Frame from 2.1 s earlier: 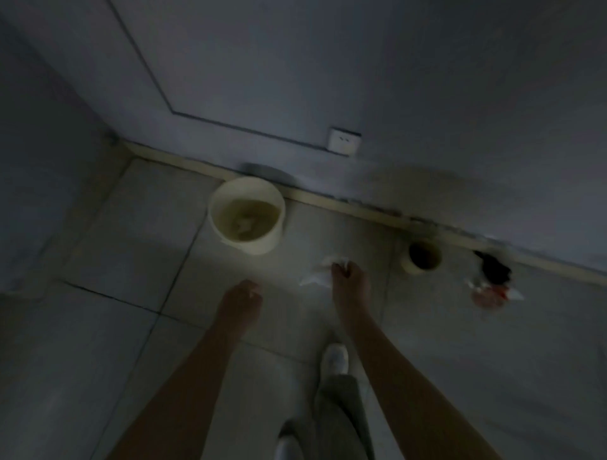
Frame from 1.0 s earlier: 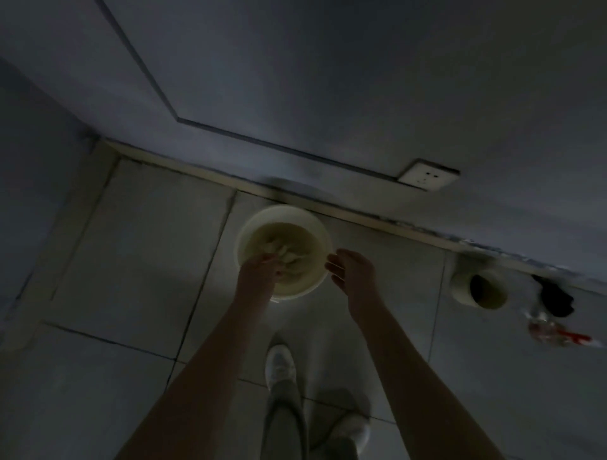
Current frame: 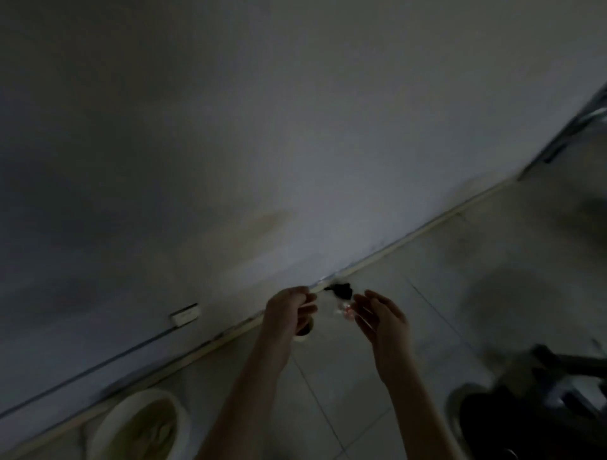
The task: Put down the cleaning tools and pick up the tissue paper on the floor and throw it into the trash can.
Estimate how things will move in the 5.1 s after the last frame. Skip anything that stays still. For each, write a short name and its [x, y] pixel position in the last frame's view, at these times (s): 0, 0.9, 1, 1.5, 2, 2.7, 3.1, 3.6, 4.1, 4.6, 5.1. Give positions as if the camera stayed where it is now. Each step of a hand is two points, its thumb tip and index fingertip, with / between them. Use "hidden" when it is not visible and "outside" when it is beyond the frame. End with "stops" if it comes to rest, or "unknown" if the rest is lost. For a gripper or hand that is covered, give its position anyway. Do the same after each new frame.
crumpled white tissue: hidden [605, 347] [605, 347] [605, 347] [605, 347] [605, 347] [605, 347] [605, 347] outside outside outside
left hand: [301, 295]/[311, 290] [537, 253]/[557, 255] [551, 247]/[571, 247] outside outside outside outside outside outside outside outside
right hand: [372, 302]/[362, 294] outside outside outside outside outside outside outside outside outside outside

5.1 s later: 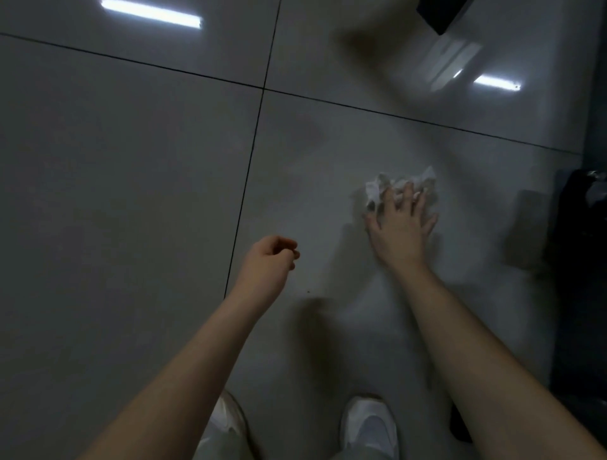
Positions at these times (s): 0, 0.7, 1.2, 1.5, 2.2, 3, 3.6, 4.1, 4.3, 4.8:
crumpled white tissue: [394, 194] [376, 248] [430, 365] hidden hidden hidden hidden hidden hidden hidden
crumpled white tissue: [402, 190] [386, 246] [446, 382] hidden hidden hidden hidden hidden hidden hidden
left hand: [285, 250]/[296, 243] [286, 314]/[296, 304] outside unknown
right hand: [369, 212]/[388, 189] [383, 281]/[380, 273] [470, 416]/[455, 420] unknown

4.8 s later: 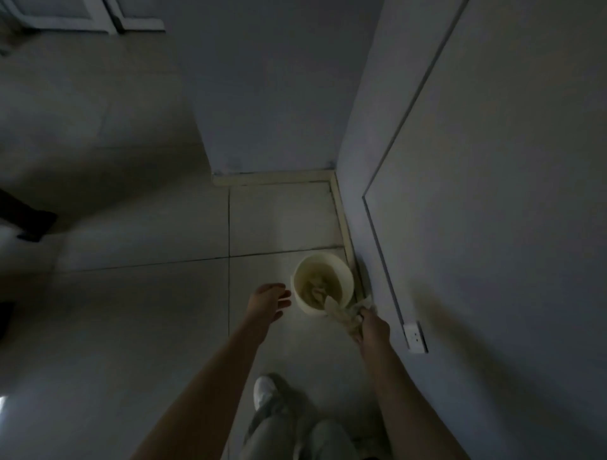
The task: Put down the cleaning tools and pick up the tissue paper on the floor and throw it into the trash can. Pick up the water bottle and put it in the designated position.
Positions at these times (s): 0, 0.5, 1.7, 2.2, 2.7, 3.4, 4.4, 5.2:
crumpled white tissue: [347, 314] [338, 271] hidden hidden hidden hidden hidden hidden
crumpled white tissue: [349, 314] [338, 271] hidden hidden hidden hidden hidden hidden
left hand: [281, 290]/[286, 287] [292, 263]/[295, 262] outside unknown
right hand: [357, 313]/[354, 318] [347, 270]/[345, 276] outside unknown

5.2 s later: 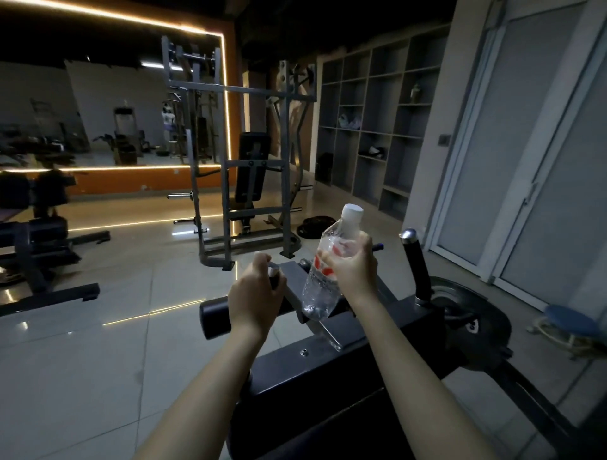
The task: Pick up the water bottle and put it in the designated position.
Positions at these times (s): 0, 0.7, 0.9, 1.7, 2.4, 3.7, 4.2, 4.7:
clear bottle with white cap and red label: [330, 265] [361, 420] outside hidden hidden hidden hidden hidden
left hand: [276, 271]/[266, 265] [264, 338]/[261, 300] [258, 430]/[268, 418] unknown
right hand: [321, 251]/[349, 235] [344, 388]/[395, 368] outside unknown

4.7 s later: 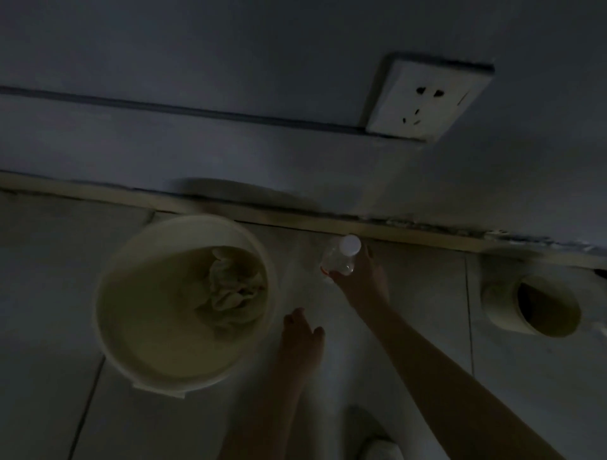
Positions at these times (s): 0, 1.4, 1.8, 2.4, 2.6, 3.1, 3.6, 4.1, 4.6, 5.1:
left hand: [319, 327]/[303, 305] [332, 382]/[332, 369] outside unknown
right hand: [326, 274]/[348, 243] [409, 330]/[410, 308] unknown

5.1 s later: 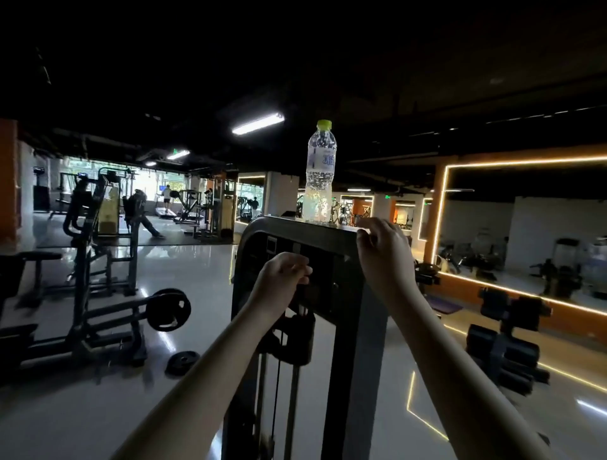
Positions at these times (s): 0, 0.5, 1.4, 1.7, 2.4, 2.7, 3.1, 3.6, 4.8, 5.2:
clear bottle with green cap: [320, 173] [320, 173] [315, 170] [298, 178] outside outside hidden hidden hidden hidden
left hand: [302, 265]/[310, 263] [324, 197]/[291, 184] [337, 143]/[306, 152] [315, 150]/[308, 153] [283, 416]/[241, 370] outside unknown
right hand: [362, 230]/[357, 222] [350, 219]/[357, 230] [350, 219]/[354, 228] [347, 222]/[355, 232] [336, 343]/[328, 349] outside unknown

